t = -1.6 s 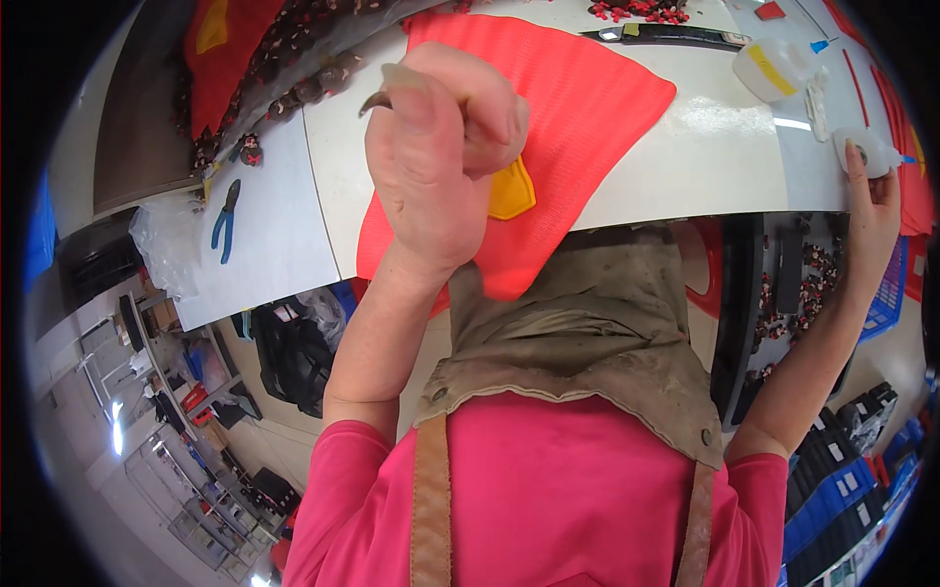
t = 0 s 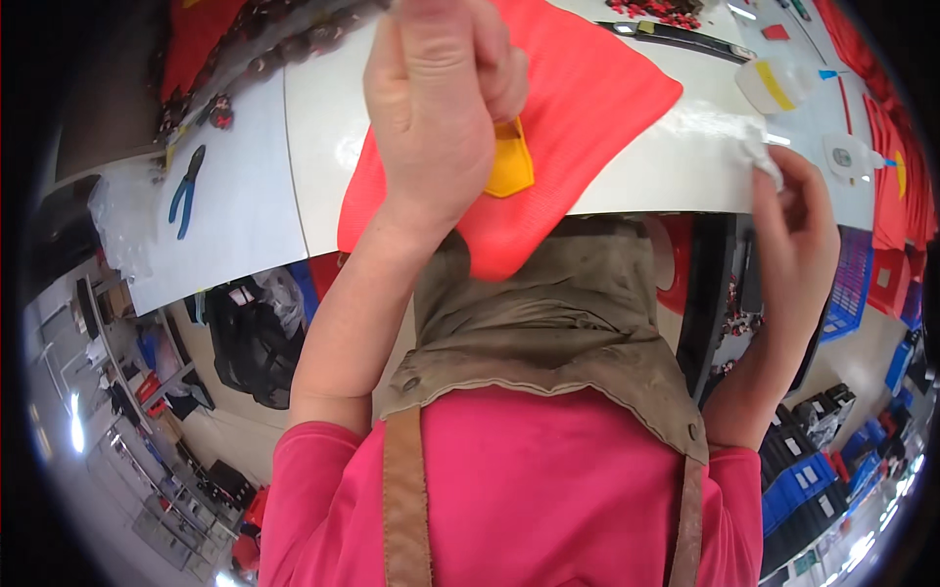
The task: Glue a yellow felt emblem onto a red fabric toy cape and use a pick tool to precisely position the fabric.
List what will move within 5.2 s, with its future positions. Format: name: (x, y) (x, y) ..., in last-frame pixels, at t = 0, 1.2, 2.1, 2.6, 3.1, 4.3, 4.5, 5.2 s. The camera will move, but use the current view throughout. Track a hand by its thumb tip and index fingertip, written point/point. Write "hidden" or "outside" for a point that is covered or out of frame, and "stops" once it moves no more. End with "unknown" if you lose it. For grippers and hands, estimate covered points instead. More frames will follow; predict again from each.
red toy cape with yellow emblem: (551, 125) (476, 154) (532, 123) (551, 143) (561, 101) (574, 112) (560, 117) (559, 119)
curved metal pick tool: hidden hidden hidden (416, 6) (396, 27) (372, 55) (371, 51) (401, 28)
small white wiping cloth: (761, 156) hidden (585, 184) (559, 85) (695, 130) (712, 117) stops
glue bottle with yellow band: (773, 84) (773, 84) (773, 84) (773, 84) (773, 84) (773, 84) (773, 84) (686, 204)
left hand: (305, 52)/(413, 84) outside/(489, 62) (311, 49)/(441, 82) (360, 2)/(481, 68) (420, 8)/(485, 76) (403, 25)/(465, 83) (410, 15)/(471, 70) (401, 2)/(483, 67)
right hand: (758, 175)/(766, 150) (581, 175)/(561, 153) (607, 201)/(595, 176) (567, 108)/(576, 102) (687, 132)/(701, 114) (823, 178)/(846, 169) (793, 115)/(822, 105) (669, 228)/(690, 182)

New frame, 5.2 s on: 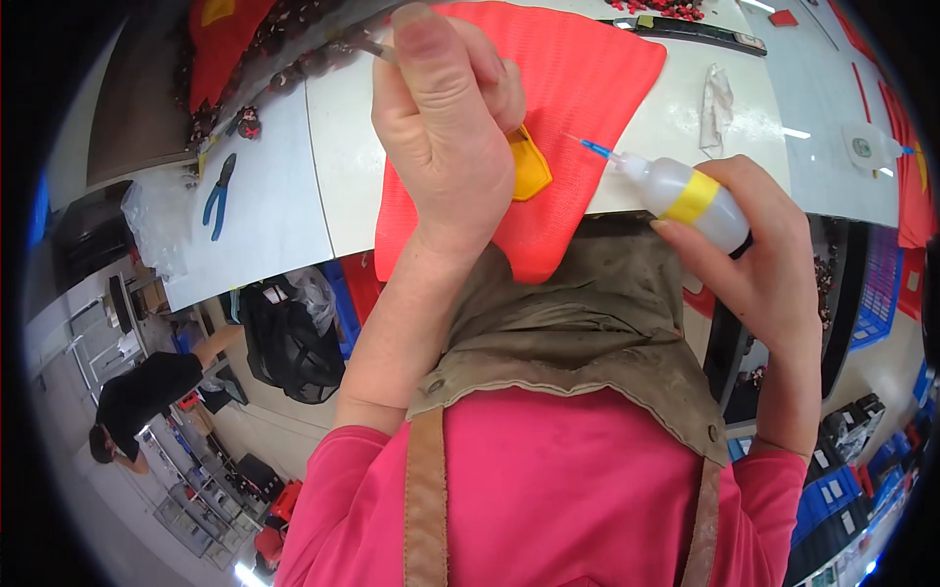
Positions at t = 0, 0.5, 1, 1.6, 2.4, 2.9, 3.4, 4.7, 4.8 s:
red toy cape with yellow emblem: (540, 120) (529, 123) (524, 125) (525, 124) (552, 119) (538, 133) (523, 149) (529, 56) (527, 44)
small white wiping cloth: (715, 110) (715, 110) (715, 110) (715, 110) (715, 110) (612, 109) (549, 180) hidden hidden
glue bottle with yellow band: (690, 198) (647, 187) (643, 188) (723, 172) (812, 101) stops
right hand: (678, 225)/(697, 176) (639, 215)/(664, 171) (639, 215)/(661, 172) (691, 209)/(706, 167) (803, 154)/(821, 133) (622, 95)/(623, 83) (545, 127)/(555, 114) (531, 137)/(532, 134) (519, 128)/(525, 129)

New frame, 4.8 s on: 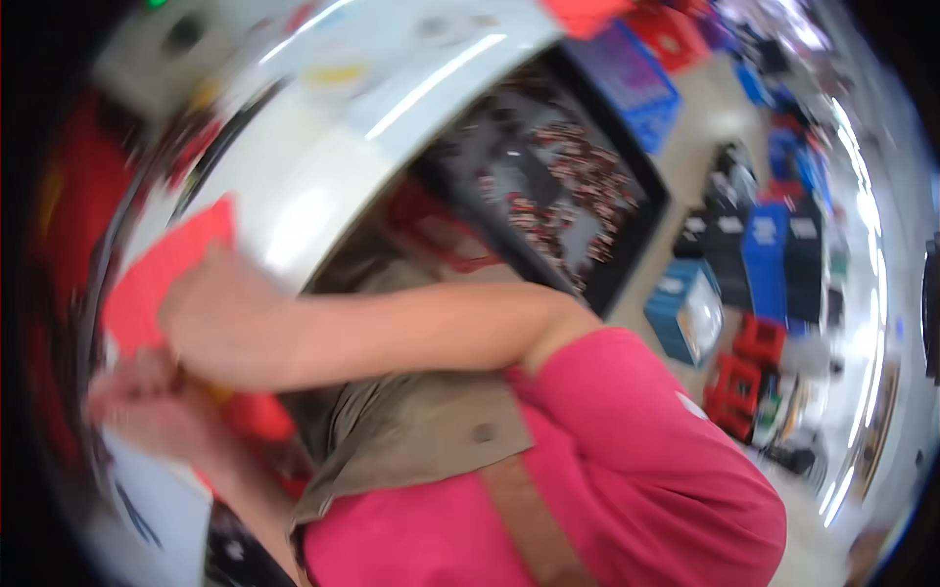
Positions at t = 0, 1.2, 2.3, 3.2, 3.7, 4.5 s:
red toy cape with yellow emblem: (154, 293) (157, 415) (153, 436) (192, 516) (206, 526) (213, 529)
curved metal pick tool: hidden (97, 405) (98, 405) (219, 483) (213, 496) (216, 521)
left hand: (88, 406)/(134, 394) (87, 400)/(139, 376) (105, 457)/(144, 411) (221, 480)/(236, 444) (214, 484)/(221, 446) (224, 513)/(214, 458)
right hand: (200, 343)/(207, 335) (350, 150)/(354, 131) (297, 246)/(273, 213) (189, 288)/(208, 292) (202, 303)/(224, 303) (185, 281)/(172, 284)

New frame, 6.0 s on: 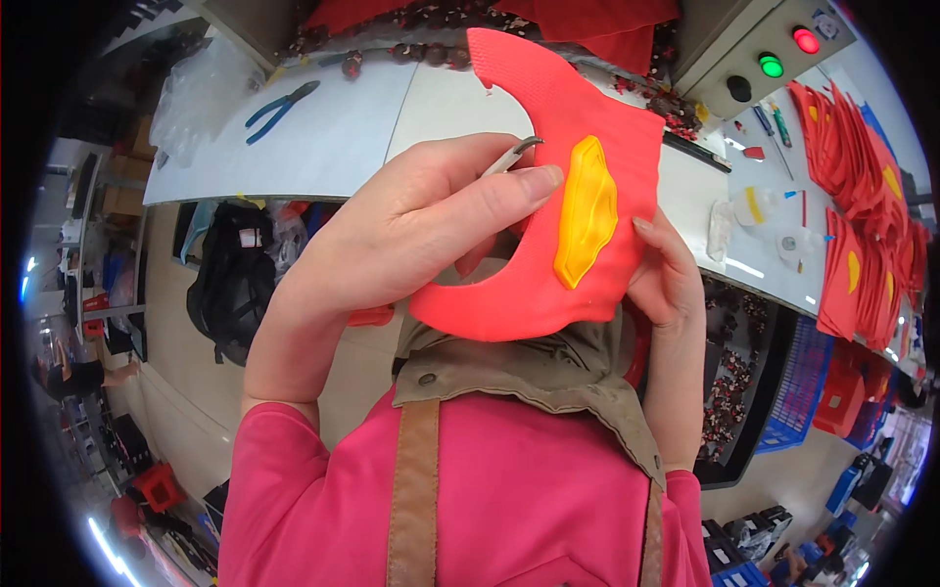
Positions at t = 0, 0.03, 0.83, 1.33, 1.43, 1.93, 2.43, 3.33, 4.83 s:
red toy cape with yellow emblem: (573, 205) (577, 204) (896, 340) (845, 296) (842, 292) (854, 285) stops
curved metal pick tool: (502, 164) (506, 162) (476, 136) (425, 133) (431, 137) (492, 183) (475, 185) (780, 148) (784, 160)
small white wiping cloth: (720, 229) (720, 229) (720, 229) (720, 229) (720, 229) (720, 229) (736, 180) (812, 170) hidden
left hand: (552, 172)/(524, 221) (555, 169)/(527, 220) (521, 146)/(549, 166) (469, 150)/(490, 159) (480, 149)/(498, 156) (534, 201)/(550, 200) (519, 203)/(539, 197) (796, 184)/(789, 171) (796, 190)/(788, 179)

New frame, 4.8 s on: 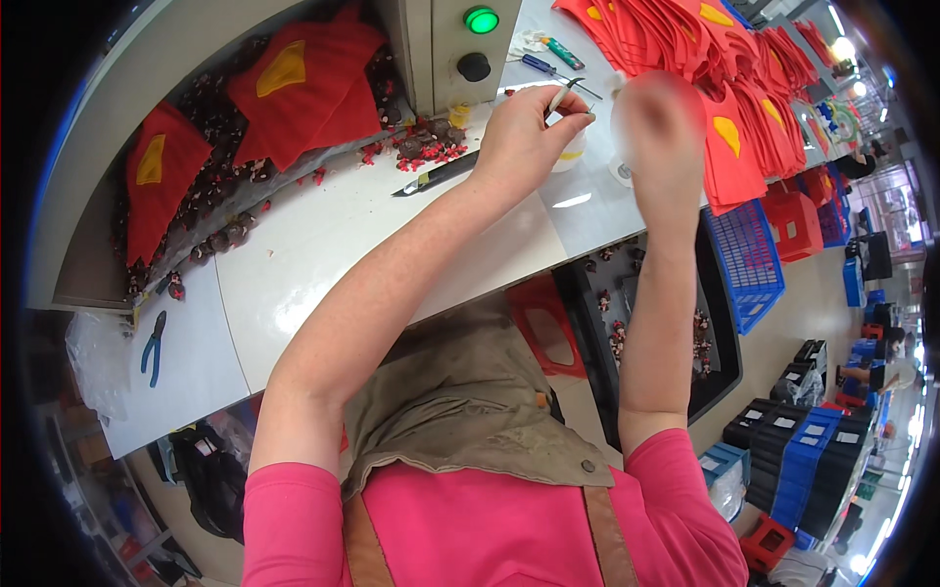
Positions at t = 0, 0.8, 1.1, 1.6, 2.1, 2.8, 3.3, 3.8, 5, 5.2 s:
red toy cape with yellow emblem: (160, 172) (160, 172) (160, 172) (160, 172) (149, 180) (123, 206) (233, 265) (337, 370) (347, 375) (346, 375)
curved metal pick tool: (557, 100) (559, 100) (524, 108) (293, 200) (163, 197) (138, 245) (152, 331) (248, 326) (261, 325) (264, 325)
small white wiping cloth: hidden (714, 127) (751, 96) hidden hidden hidden hidden hidden hidden hidden
left hand: (587, 120)/(575, 114) (591, 126)/(581, 110) (570, 131)/(555, 133) (318, 197)/(335, 202) (194, 178)/(169, 159) (164, 214)/(162, 195) (181, 309)/(166, 287) (283, 319)/(300, 304) (282, 317)/(310, 303) (283, 317)/(313, 302)
right hand: (621, 96)/(628, 86) (711, 128)/(712, 111) (755, 119)/(759, 93) (628, 177)/(617, 149) (393, 270)/(380, 266) (194, 137)/(202, 151) (292, 205)/(288, 185) (396, 298)/(372, 287) (359, 318)/(338, 305) (358, 314)/(337, 302)

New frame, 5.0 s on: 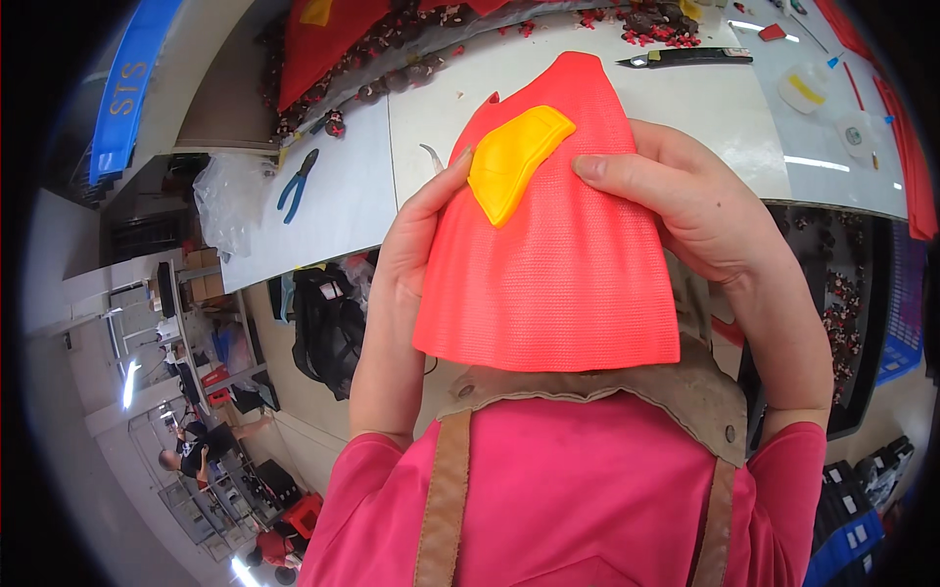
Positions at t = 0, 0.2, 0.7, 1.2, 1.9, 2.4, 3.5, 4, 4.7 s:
red toy cape with yellow emblem: (546, 227) (545, 228) (546, 228) (555, 237) (648, 301) (575, 278) (533, 282) (551, 297) (536, 294)
curved metal pick tool: (436, 163) (440, 163) (443, 166) (436, 176) (524, 158) (471, 143) (429, 140) (459, 128) (456, 133)
plain glue bottle with blue tip: (858, 135) (858, 135) (858, 135) (858, 135) (858, 135) (858, 135) (898, 154) (748, 195) (701, 179)
left hand: (466, 156)/(501, 152) (467, 157)/(506, 152) (463, 158)/(509, 149) (459, 167)/(497, 157) (602, 240)/(574, 114) (561, 206)/(540, 146) (501, 158)/(512, 157) (535, 155)/(535, 148) (529, 165)/(536, 148)
right hand: (583, 162)/(546, 152) (582, 158)/(545, 147) (578, 149)/(543, 151) (583, 158)/(546, 164) (629, 284)/(619, 261) unknown

